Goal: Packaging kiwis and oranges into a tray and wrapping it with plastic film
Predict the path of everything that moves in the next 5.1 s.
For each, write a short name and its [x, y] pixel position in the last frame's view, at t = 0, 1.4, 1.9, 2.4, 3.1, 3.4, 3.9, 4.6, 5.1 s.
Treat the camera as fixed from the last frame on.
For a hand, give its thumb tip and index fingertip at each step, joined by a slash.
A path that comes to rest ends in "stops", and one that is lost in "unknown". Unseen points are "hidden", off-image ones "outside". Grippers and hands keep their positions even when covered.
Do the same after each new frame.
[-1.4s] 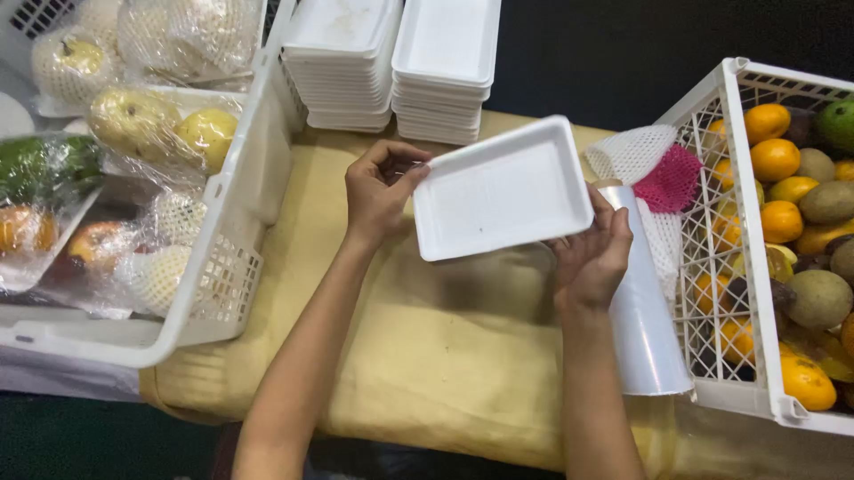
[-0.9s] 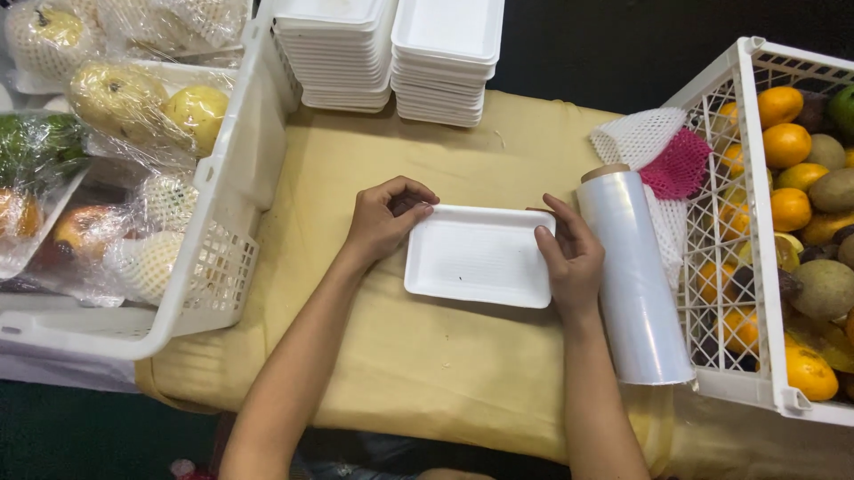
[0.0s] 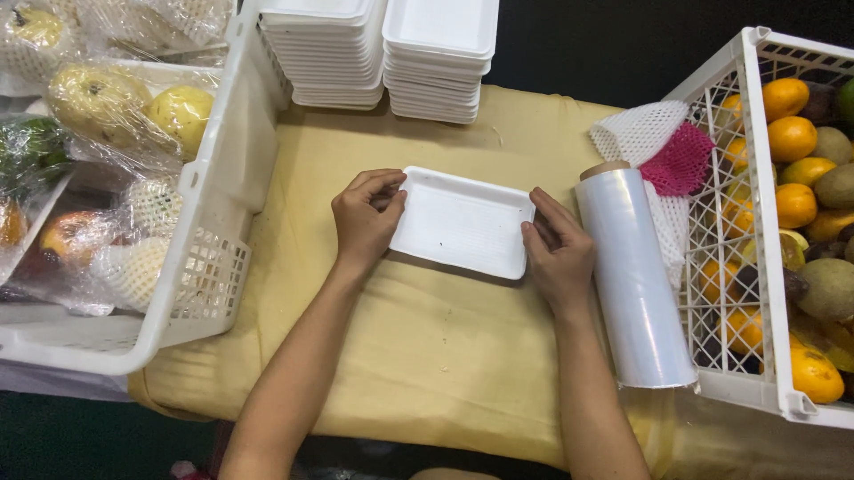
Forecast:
brown kiwi: outside outside outside outside [799, 240] [678, 229] [453, 196] [425, 192] [419, 192]
left hand: [401, 196]/[403, 177] [409, 191]/[420, 184] [554, 295]/[570, 280] [692, 295]/[710, 280] [759, 278]/[781, 217] [688, 263]/[702, 208] [443, 201]/[443, 174] [419, 206]/[418, 176] [423, 215]/[425, 176]
right hand: [526, 226]/[534, 194] [618, 474]/[589, 392] outside outside [809, 288]/outside [686, 282]/[778, 225] [454, 232]/[485, 180] [432, 219]/[446, 181] [441, 219]/[445, 184]

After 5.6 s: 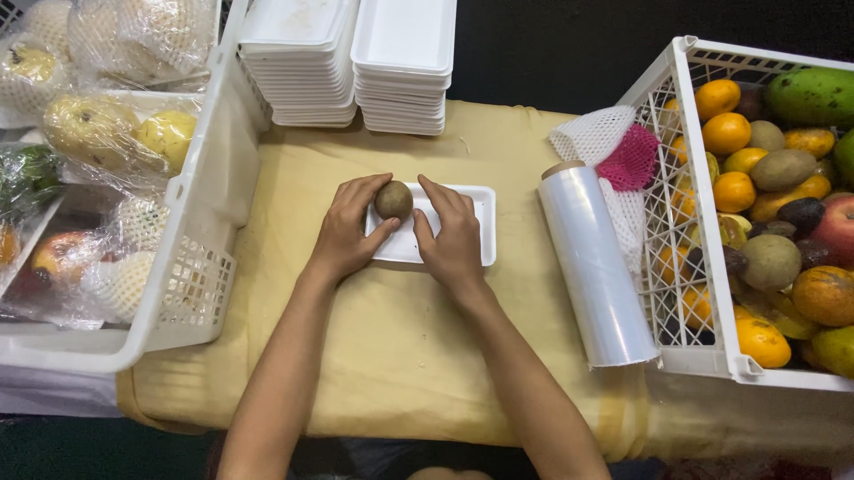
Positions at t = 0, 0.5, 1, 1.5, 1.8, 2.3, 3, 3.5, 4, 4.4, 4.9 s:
greenish-brown kiwi: [770, 261] [770, 261] [770, 261] [784, 256] [816, 239] [653, 236] [402, 230] [393, 237] [396, 238] [404, 242] [404, 242]
left hand: [397, 222]/[392, 178] [392, 210]/[380, 163] [572, 254]/[586, 212] [711, 273]/[731, 232] [715, 271]/[738, 218] [650, 259]/[658, 196] [403, 253]/[389, 206] [403, 259]/[376, 228] [404, 261]/[381, 230] [408, 263]/[383, 216] [447, 242]/[436, 213]
right hand: [419, 215]/[420, 176] [674, 297]/[685, 258] [750, 312]/[831, 214] [776, 281]/[821, 218] [822, 264]/outside [645, 270]/[696, 210] [412, 256]/[419, 209] [415, 252]/[422, 199] [417, 250]/[420, 206] [425, 252]/[424, 214] [537, 294]/[545, 260]

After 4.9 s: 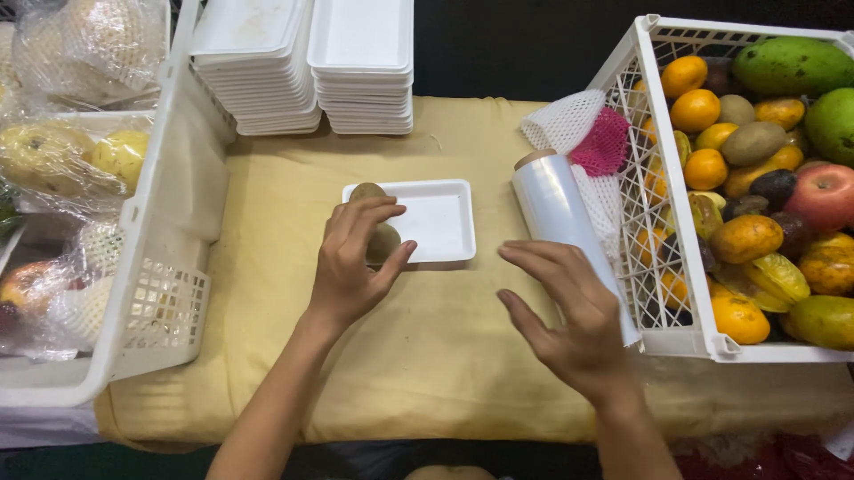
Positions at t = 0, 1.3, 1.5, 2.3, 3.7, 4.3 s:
brown kiwi: [753, 143] [754, 144] [771, 129] [524, 181] [407, 202] [409, 204]
left hand: [413, 241]/[399, 212] [673, 241]/[688, 214] [652, 239]/[663, 214] [514, 187]/[512, 147] [394, 208]/[397, 190] [398, 202]/[403, 188]
right hand: [502, 287]/[506, 252] [739, 158]/[776, 141] [758, 146]/[787, 109] [516, 223]/[541, 156] [402, 224]/[414, 183] [470, 303]/[458, 259]

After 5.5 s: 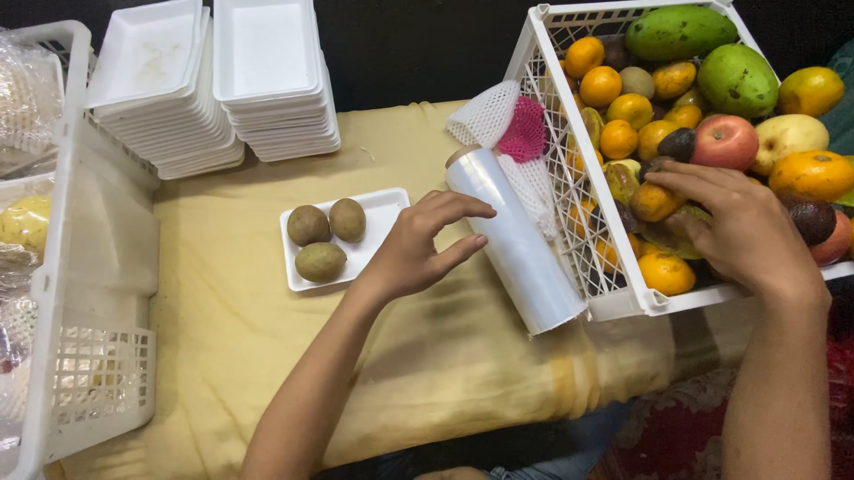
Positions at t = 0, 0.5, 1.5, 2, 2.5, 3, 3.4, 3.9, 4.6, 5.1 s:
blemished orange: [658, 199] [666, 177] [357, 244] [357, 255] stops
left hand: [486, 239]/[492, 216] [515, 254]/[525, 217] [349, 271]/[340, 228] [330, 276]/[334, 251] [334, 274]/[337, 249] [382, 263]/[383, 237] [446, 261]/[453, 231] [501, 249]/[513, 226] [563, 233]/[576, 216] [556, 201]/[566, 181]
right hand: [695, 225]/[649, 173] [670, 197]/[683, 148] [357, 268]/[357, 218] [365, 273]/[357, 230] [370, 267]/[359, 225] [396, 278]/[388, 228] [499, 298]/[493, 248] [654, 212]/[659, 171] [607, 137]/[628, 103] [611, 141]/[626, 137]

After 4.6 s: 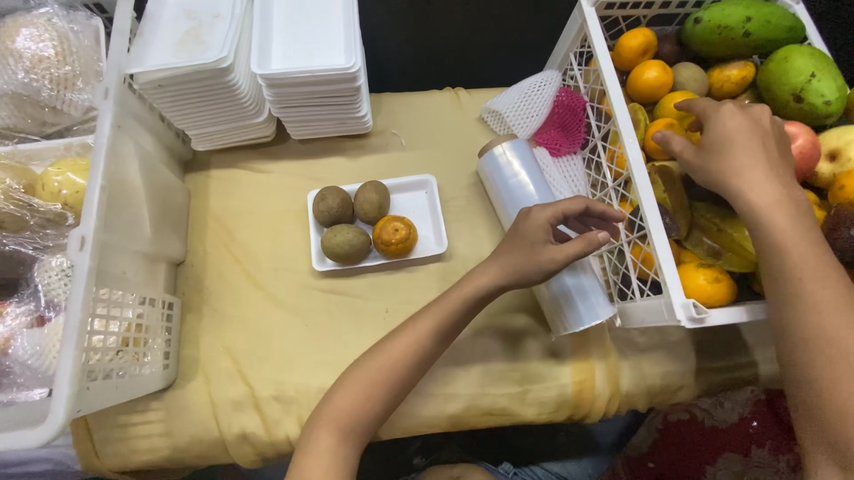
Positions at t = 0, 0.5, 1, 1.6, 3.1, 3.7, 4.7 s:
bright orange: [664, 139] [664, 134] [669, 85] [490, 153] [386, 200] stops
roll of plastic film: [546, 236] [546, 236] [546, 236] [546, 236] [530, 236] [512, 247] [487, 133]
left hand: [607, 235]/[622, 219] [601, 201]/[615, 180] [630, 100]/[618, 57] [492, 176]/[493, 122] [427, 185]/[428, 152] [511, 266]/[465, 206] [461, 152]/[435, 83]
right hand: [658, 137]/[685, 103] [662, 142]/[679, 139] [685, 102]/[702, 50] [500, 180]/[523, 124] [538, 216]/[556, 183] [544, 222]/[541, 209] [531, 117]/[469, 99]

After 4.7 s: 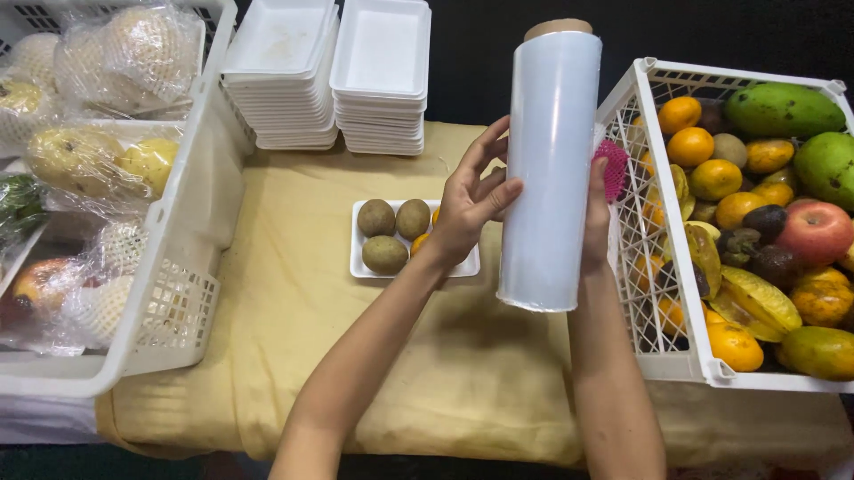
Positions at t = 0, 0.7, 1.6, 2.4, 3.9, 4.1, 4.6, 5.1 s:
roll of plastic film: [548, 168] [530, 170] [535, 175] [549, 164] [539, 171] [537, 171] [544, 173] [522, 172]
left hand: [522, 181]/[505, 118] [501, 159]/[503, 131] [529, 183]/[494, 140] [532, 174]/[515, 157] [511, 159]/[501, 166] [511, 168]/[506, 182] [516, 168]/[511, 173] [476, 152]/[474, 160]
right hand: [596, 159]/[540, 136] [561, 180]/[550, 135] [548, 199]/[573, 138] [550, 194]/[597, 139] [516, 208]/[588, 144] [512, 212]/[588, 143] [510, 207]/[565, 148] [529, 211]/[557, 139]

